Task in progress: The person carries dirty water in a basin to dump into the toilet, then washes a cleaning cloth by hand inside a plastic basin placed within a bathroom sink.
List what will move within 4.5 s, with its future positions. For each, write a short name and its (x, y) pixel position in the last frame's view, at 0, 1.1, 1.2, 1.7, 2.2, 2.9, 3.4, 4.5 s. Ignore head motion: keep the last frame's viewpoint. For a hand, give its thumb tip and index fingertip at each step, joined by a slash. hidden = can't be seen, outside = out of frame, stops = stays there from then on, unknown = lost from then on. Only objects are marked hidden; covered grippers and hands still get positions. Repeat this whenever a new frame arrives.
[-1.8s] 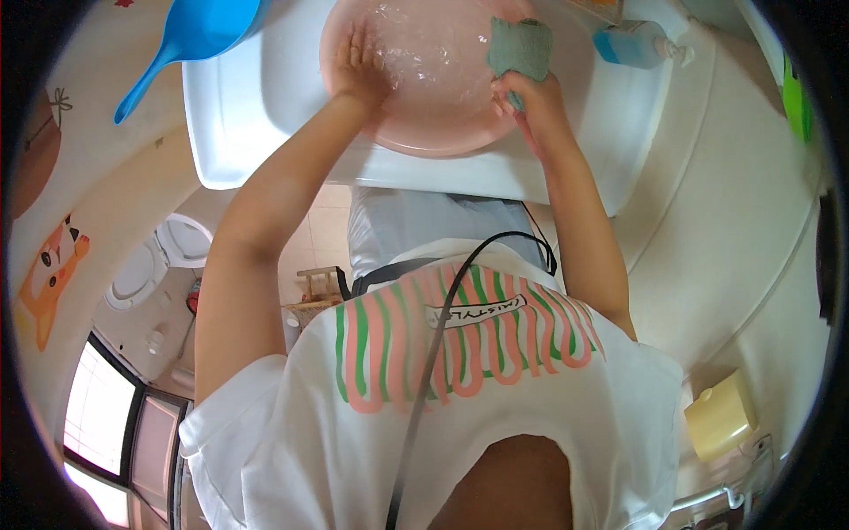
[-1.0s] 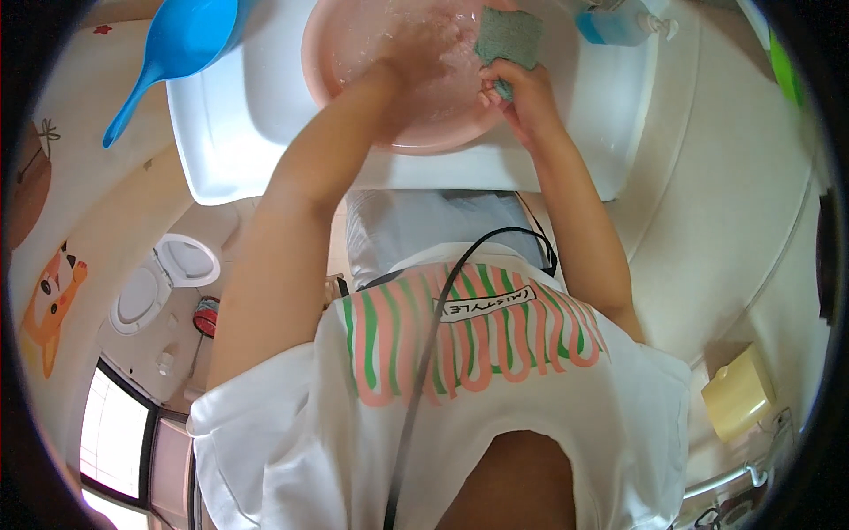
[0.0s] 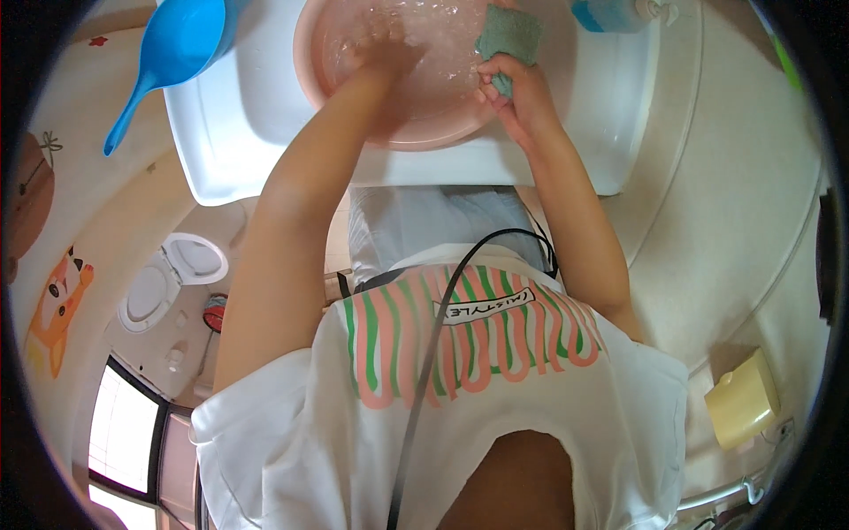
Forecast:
green cleaning cloth: (509, 37) (410, 110) (409, 102) (411, 78) (423, 71) (436, 73) (457, 69) (415, 110)
left hand: (424, 53)/(400, 18) (424, 37)/(438, 1) (427, 39)/(431, 2) (431, 14)/outside (415, 21)/(412, 15) (436, 93)/outside (481, 75)/(479, 78) (448, 111)/(439, 115)
right hand: (489, 66)/(493, 69) (392, 104)/(366, 118) (390, 108)/(371, 114) (383, 103)/(399, 101) (384, 104)/(406, 114) (453, 86)/(448, 75) (450, 38)/(458, 32) (420, 72)/(418, 68)

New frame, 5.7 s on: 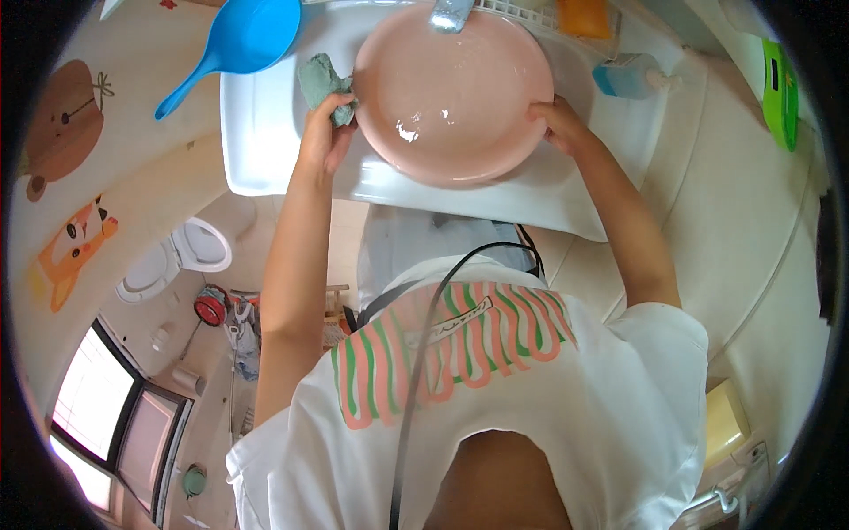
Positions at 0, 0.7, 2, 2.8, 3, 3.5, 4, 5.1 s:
pink plastic basin: (454, 93) (458, 142) (225, 300) (188, 277) (194, 272) (183, 264) (185, 247) (132, 308)
green cleaning cloth: (324, 86) (318, 115) (330, 388) (310, 394) (308, 394) (273, 404) (290, 401) (302, 386)
left hand: (345, 95)/(350, 81) (340, 135)/(344, 114) (330, 387)/(329, 377) (307, 388)/(309, 382) (306, 390)/(309, 385) (274, 399)/(276, 396) (286, 401)/(291, 397) (298, 387)/(303, 384)
right hand: (527, 110)/(520, 96) (544, 172)/(537, 150) (236, 282)/(234, 275) (193, 266)/(193, 257) (204, 263)/(205, 256) (205, 270)/(202, 259) (194, 249)/(189, 232) (139, 307)/(124, 309)

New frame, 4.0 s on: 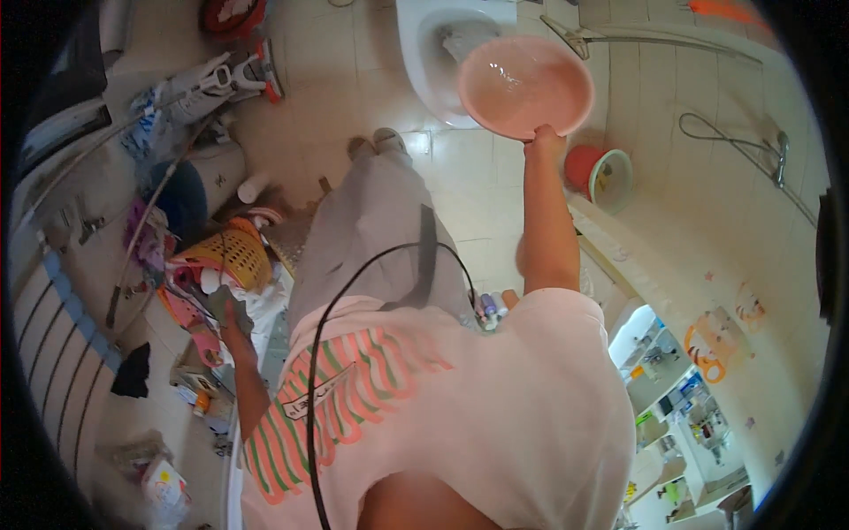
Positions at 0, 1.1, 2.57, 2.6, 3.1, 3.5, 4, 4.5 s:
pink plastic basin: (525, 87) (619, 45) (584, 328) (584, 340) (583, 379) (611, 365) (620, 345) (614, 336)
green cleaning cloth: (228, 309) (279, 311) (502, 250) (517, 268) (552, 385) (577, 373) (600, 343) (596, 339)
left hand: (228, 307)/(229, 301) (277, 310)/(272, 304) (541, 218)/(531, 224) (556, 241)/(546, 244) (572, 383)/(564, 375) (596, 368)/(587, 363) (613, 340)/(607, 338) (614, 329)/(601, 330)
right hand: (539, 126)/(552, 115) (636, 113)/(675, 108) (550, 380)/(550, 370) (548, 387)/(549, 377) (554, 398)/(554, 394) (590, 379)/(585, 375) (643, 377)/(644, 376) (643, 356)/(646, 355)

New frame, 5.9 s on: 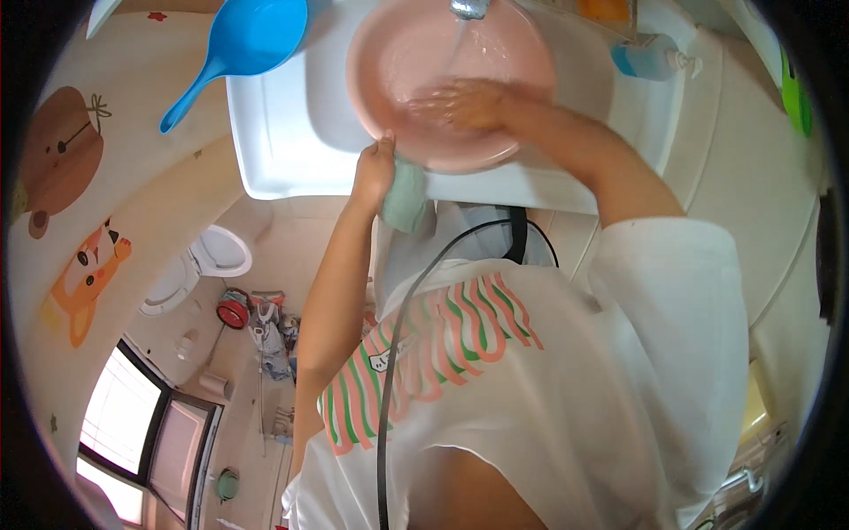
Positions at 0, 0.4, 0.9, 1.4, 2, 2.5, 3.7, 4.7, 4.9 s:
pink plastic basin: (451, 79) (446, 80) (448, 81) (445, 86) (444, 82) (434, 132) (239, 345) (191, 329) (196, 321)
green cleaning cloth: (403, 193) (405, 198) (410, 196) (412, 194) (407, 197) (398, 257) (285, 387) (239, 354) (237, 352)
left hand: (390, 134)/(401, 152) (391, 134)/(398, 154) (388, 132)/(400, 156) (382, 132)/(396, 152) (395, 139)/(406, 153) (394, 193)/(402, 202) (249, 372)/(262, 365) (219, 353)/(225, 345) (218, 348)/(223, 342)
right hand: (437, 122)/(409, 105) (392, 88)/(390, 59) (399, 85)/(389, 58) (463, 56)/(453, 37) (435, 45)/(433, 33) (483, 5)/outside (248, 335)/(233, 291) (177, 316)/(174, 303) (188, 303)/(187, 290)

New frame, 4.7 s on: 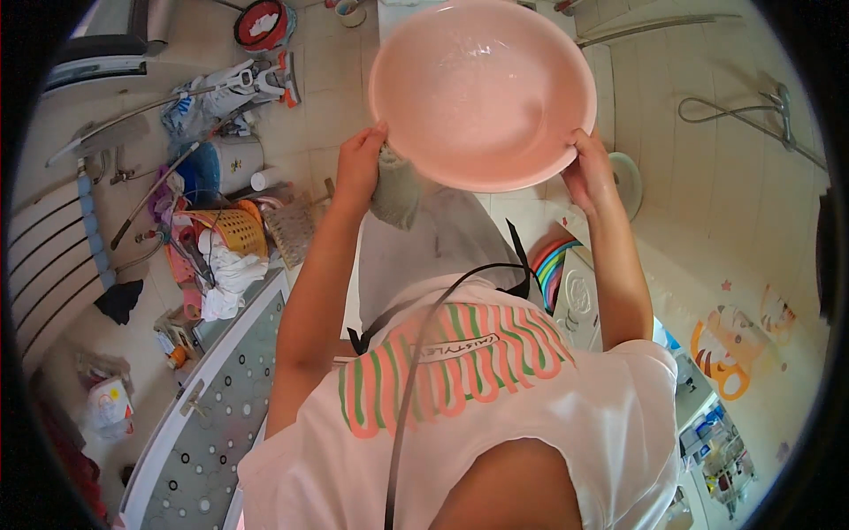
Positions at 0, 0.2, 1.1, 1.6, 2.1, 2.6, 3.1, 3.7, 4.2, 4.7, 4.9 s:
pink plastic basin: (483, 94) (461, 87) (490, 79) (460, 46) (469, 29) (466, 21) (565, 60) (587, 127) (611, 150) (605, 159) hidden
green cleaning cloth: (395, 188) (374, 162) (427, 121) (422, 109) (392, 58) (445, 43) (542, 59) (586, 109) (614, 154) (531, 146) (525, 141)
pale green basin with cartoon print: (624, 185) (624, 185) (624, 185) (624, 185) (624, 185) (624, 185) (605, 186) (622, 191) (648, 215) (629, 200) (621, 197)
left hand: (381, 124)/(394, 138) (367, 103)/(378, 117) (427, 95)/(440, 104) (424, 87)/(430, 91) (395, 28)/(409, 36) (464, 13)/outside (560, 45)/(558, 26) (598, 100)/(590, 97) (625, 149)/(626, 134) (552, 142)/(544, 135) (542, 132)/(531, 137)
right hand: (567, 132)/(564, 110) (533, 118)/(530, 102) (496, 26)/(506, 20) outside (510, 0)/(521, 5) (577, 181)/(575, 182) (580, 204)/(571, 208) (586, 211)/(585, 214) (603, 244)/(602, 244) (590, 224)/(590, 225) (583, 216)/(584, 217)

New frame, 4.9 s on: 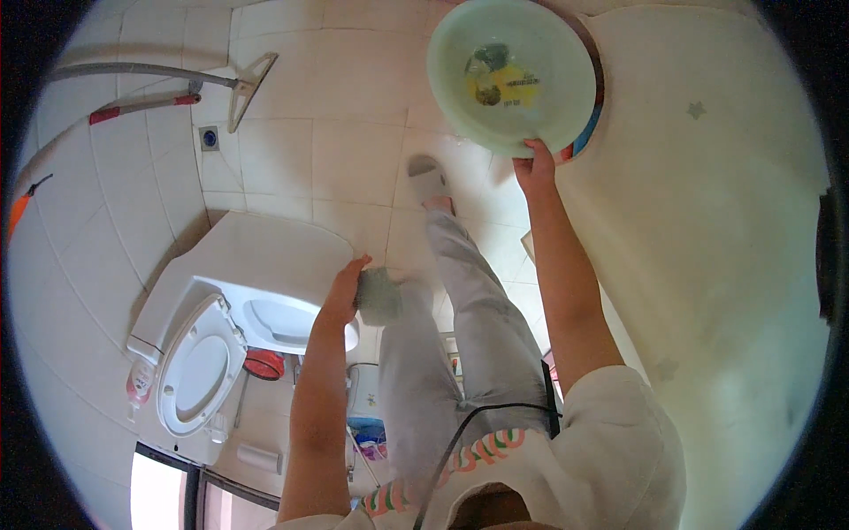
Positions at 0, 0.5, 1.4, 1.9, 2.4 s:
green cleaning cloth: (378, 295) (358, 376) outside (338, 507) (391, 483)
pale green basin with cartoon print: (511, 77) (474, 109) (474, 109) (474, 109) hidden
left hand: (364, 254)/(373, 256) (365, 375)/(356, 340) outside outside/(221, 529) (392, 487)/(388, 480)
right hand: (526, 143)/(530, 137) (441, 222)/(432, 215) (276, 527)/(270, 515) (262, 525)/(246, 516) (254, 448)/(247, 439)

